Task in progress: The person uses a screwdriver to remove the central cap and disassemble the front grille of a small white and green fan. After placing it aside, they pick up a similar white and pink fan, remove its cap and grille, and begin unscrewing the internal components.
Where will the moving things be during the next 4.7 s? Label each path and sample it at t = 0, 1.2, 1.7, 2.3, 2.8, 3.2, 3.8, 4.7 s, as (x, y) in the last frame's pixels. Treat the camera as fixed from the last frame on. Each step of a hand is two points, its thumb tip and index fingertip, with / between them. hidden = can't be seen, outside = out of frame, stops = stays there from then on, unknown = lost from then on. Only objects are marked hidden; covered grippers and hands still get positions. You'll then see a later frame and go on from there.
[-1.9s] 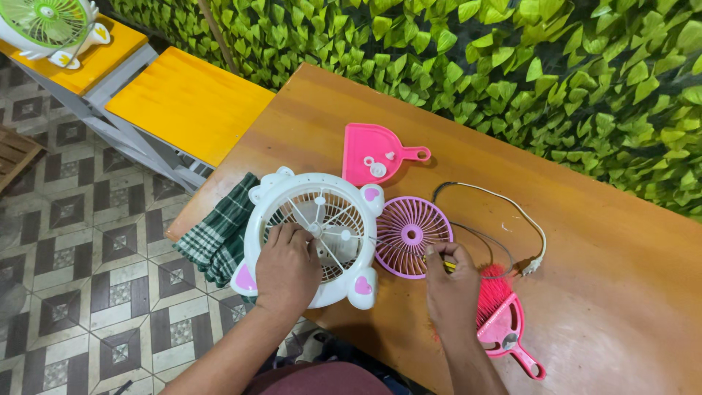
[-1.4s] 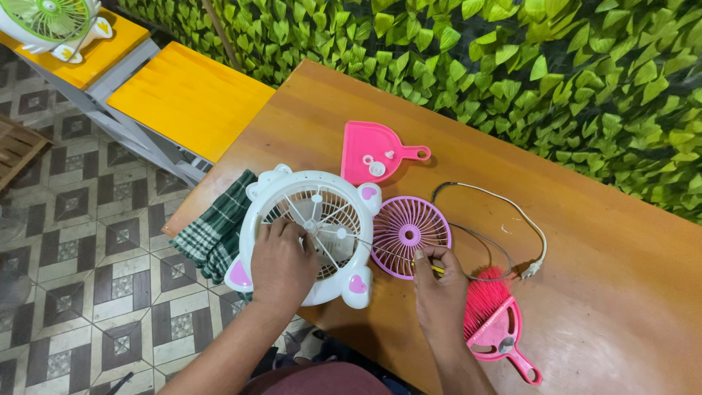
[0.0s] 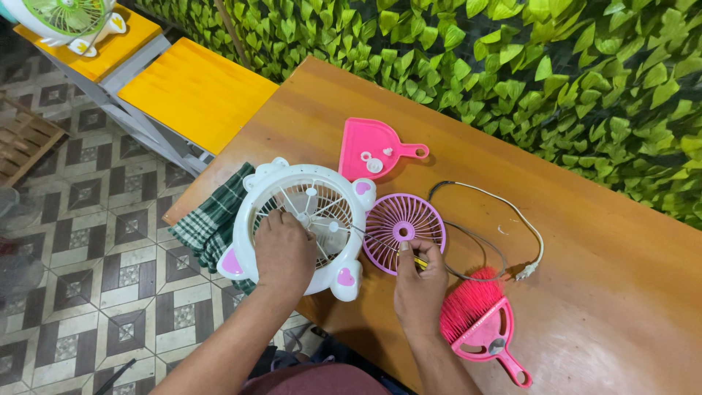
yellow and black screwdriver: (404, 253) (337, 228) hidden hidden (398, 233) (411, 249) (397, 247) (421, 226)
left hand: (306, 234)/(292, 227) (282, 249)/(294, 224) (283, 254)/(291, 239) (290, 251)/(287, 233) (299, 235)/(295, 231) (297, 227)/(290, 229) (298, 224)/(286, 223) (241, 214)/(240, 218)
right hand: (404, 244)/(402, 248) (330, 221)/(341, 225) (279, 231)/(294, 214) (286, 232)/(294, 213) (393, 229)/(397, 231) (406, 248)/(412, 250) (393, 245)/(398, 245) (423, 224)/(423, 223)

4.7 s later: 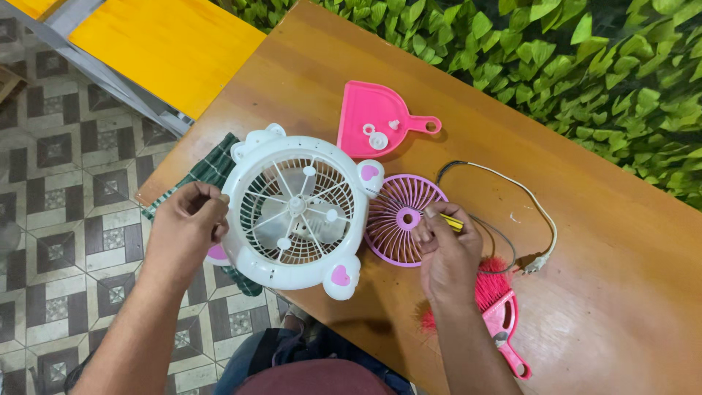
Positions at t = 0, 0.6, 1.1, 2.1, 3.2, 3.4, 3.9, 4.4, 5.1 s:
yellow and black screwdriver: (430, 215) (372, 192) (336, 208) (322, 209) hidden hidden hidden hidden hidden
white and pink fan: (295, 212) (298, 220) (293, 231) stops
left hand: (225, 201)/(225, 205) (284, 243)/(275, 197) (284, 263)/(283, 223) (285, 261)/(282, 223) (281, 261)/(280, 223) (280, 263)/(278, 223) (280, 262)/(277, 225) stops
right hand: (432, 213)/(433, 211) (370, 181)/(373, 189) (332, 201)/(344, 203) (312, 207)/(325, 203) (286, 226)/(293, 197) (269, 236)/(270, 191) (284, 245)/(271, 200) (293, 240)/(292, 218) (273, 240)/(285, 215)

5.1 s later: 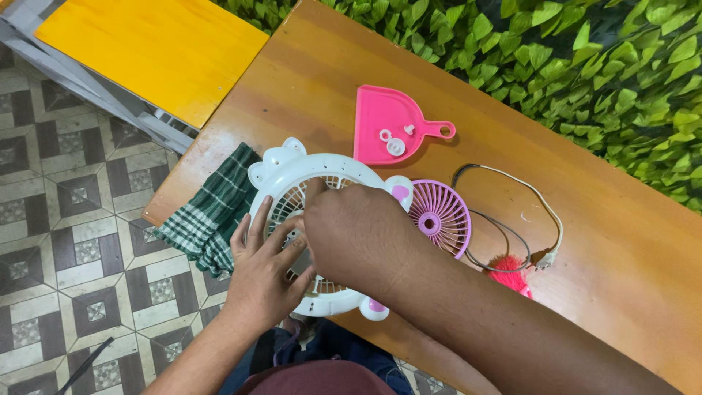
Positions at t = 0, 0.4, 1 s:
left hand: (313, 270)/(311, 236) (322, 268)/(323, 220) (331, 247)/(334, 204)
right hand: (320, 250)/(330, 223) (344, 244)/(334, 215) (345, 214)/(350, 197)

